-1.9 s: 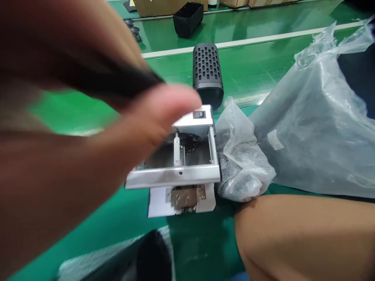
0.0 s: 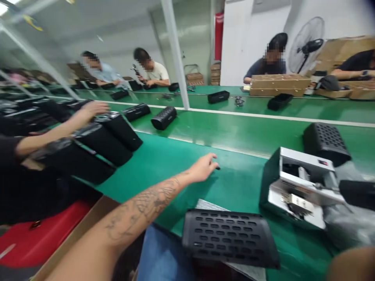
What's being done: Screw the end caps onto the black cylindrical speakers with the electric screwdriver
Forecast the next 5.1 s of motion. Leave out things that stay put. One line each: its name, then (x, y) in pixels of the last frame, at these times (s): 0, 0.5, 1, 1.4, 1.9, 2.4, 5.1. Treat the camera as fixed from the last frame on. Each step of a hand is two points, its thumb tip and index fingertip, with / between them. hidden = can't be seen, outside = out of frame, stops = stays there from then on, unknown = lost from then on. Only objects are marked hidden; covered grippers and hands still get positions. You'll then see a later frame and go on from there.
black perforated speaker: (230, 237) (230, 237) (230, 237) (230, 237) (230, 237) (230, 237) (224, 228)
small curved black plastic piece: (217, 167) (213, 171) (221, 171) (249, 178) (256, 187) (252, 192) (253, 193)
left hand: (216, 163)/(216, 158) (219, 175)/(216, 169) (222, 176)/(225, 173) (245, 185)/(250, 182) (254, 197)/(261, 187) (252, 193)/(255, 181) (198, 245)/(198, 204)

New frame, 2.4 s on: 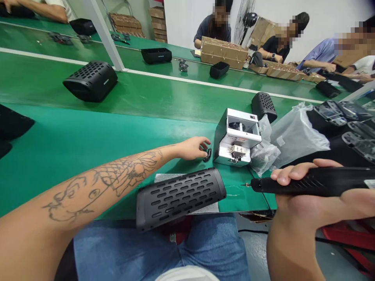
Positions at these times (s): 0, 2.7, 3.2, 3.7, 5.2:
black perforated speaker: (180, 197) (179, 200) (179, 202) (175, 204) (174, 204)
black electric screwdriver: (319, 182) (281, 137) (265, 172) hidden hidden
left hand: (207, 155)/(209, 145) (161, 218)/(152, 181) (164, 221)/(153, 185) (165, 222)/(153, 186) (164, 222)/(151, 189)
right hand: outside/(314, 165) (318, 133)/(274, 129) unknown

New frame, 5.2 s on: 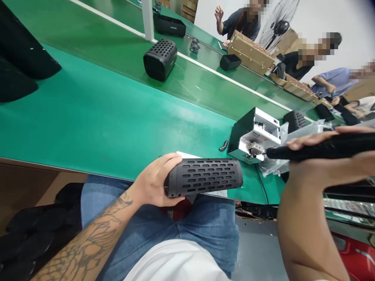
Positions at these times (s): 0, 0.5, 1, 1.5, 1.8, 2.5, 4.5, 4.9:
black perforated speaker: (204, 176) (205, 175) (200, 178) (192, 176) (191, 176) (194, 181) (200, 173) (200, 171)
black electric screwdriver: hidden (328, 152) hidden hidden hidden outside (361, 227) (357, 221)
left hand: (183, 192)/(184, 159) (183, 191)/(185, 157) (185, 195)/(184, 159) (187, 196)/(184, 159) (186, 195)/(184, 161) (188, 216)/(169, 189) (215, 192)/(220, 160) (215, 192)/(220, 160)

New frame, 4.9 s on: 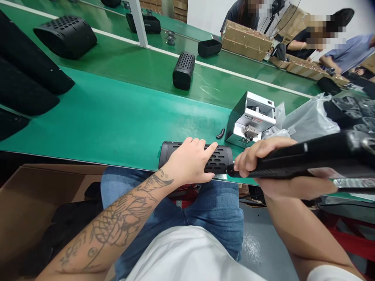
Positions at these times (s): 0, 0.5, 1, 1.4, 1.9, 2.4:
black perforated speaker: (196, 157) (205, 158) stops
black electric screwdriver: (302, 158) (299, 114) (307, 113) (305, 121) (300, 116) (292, 141)
left hand: (212, 174)/(215, 145) (223, 176)/(222, 144) (205, 175)/(212, 144) (205, 175)/(211, 145) (203, 171)/(210, 145) (202, 171)/(209, 146)
right hand: (357, 196)/(266, 157) (335, 102)/(290, 110) (349, 105)/(299, 108) (341, 117)/(296, 115) (329, 113)/(290, 112) (293, 151)/(278, 134)

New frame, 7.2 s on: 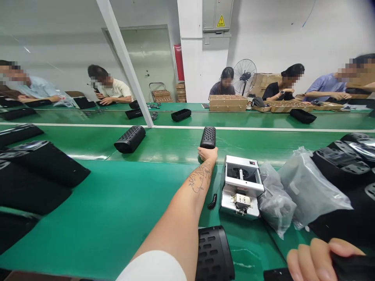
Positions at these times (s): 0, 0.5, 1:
black perforated speaker: (208, 139) (163, 158) (119, 185)
left hand: (214, 147)/(209, 148) (161, 165)/(151, 161) (121, 206)/(101, 202)

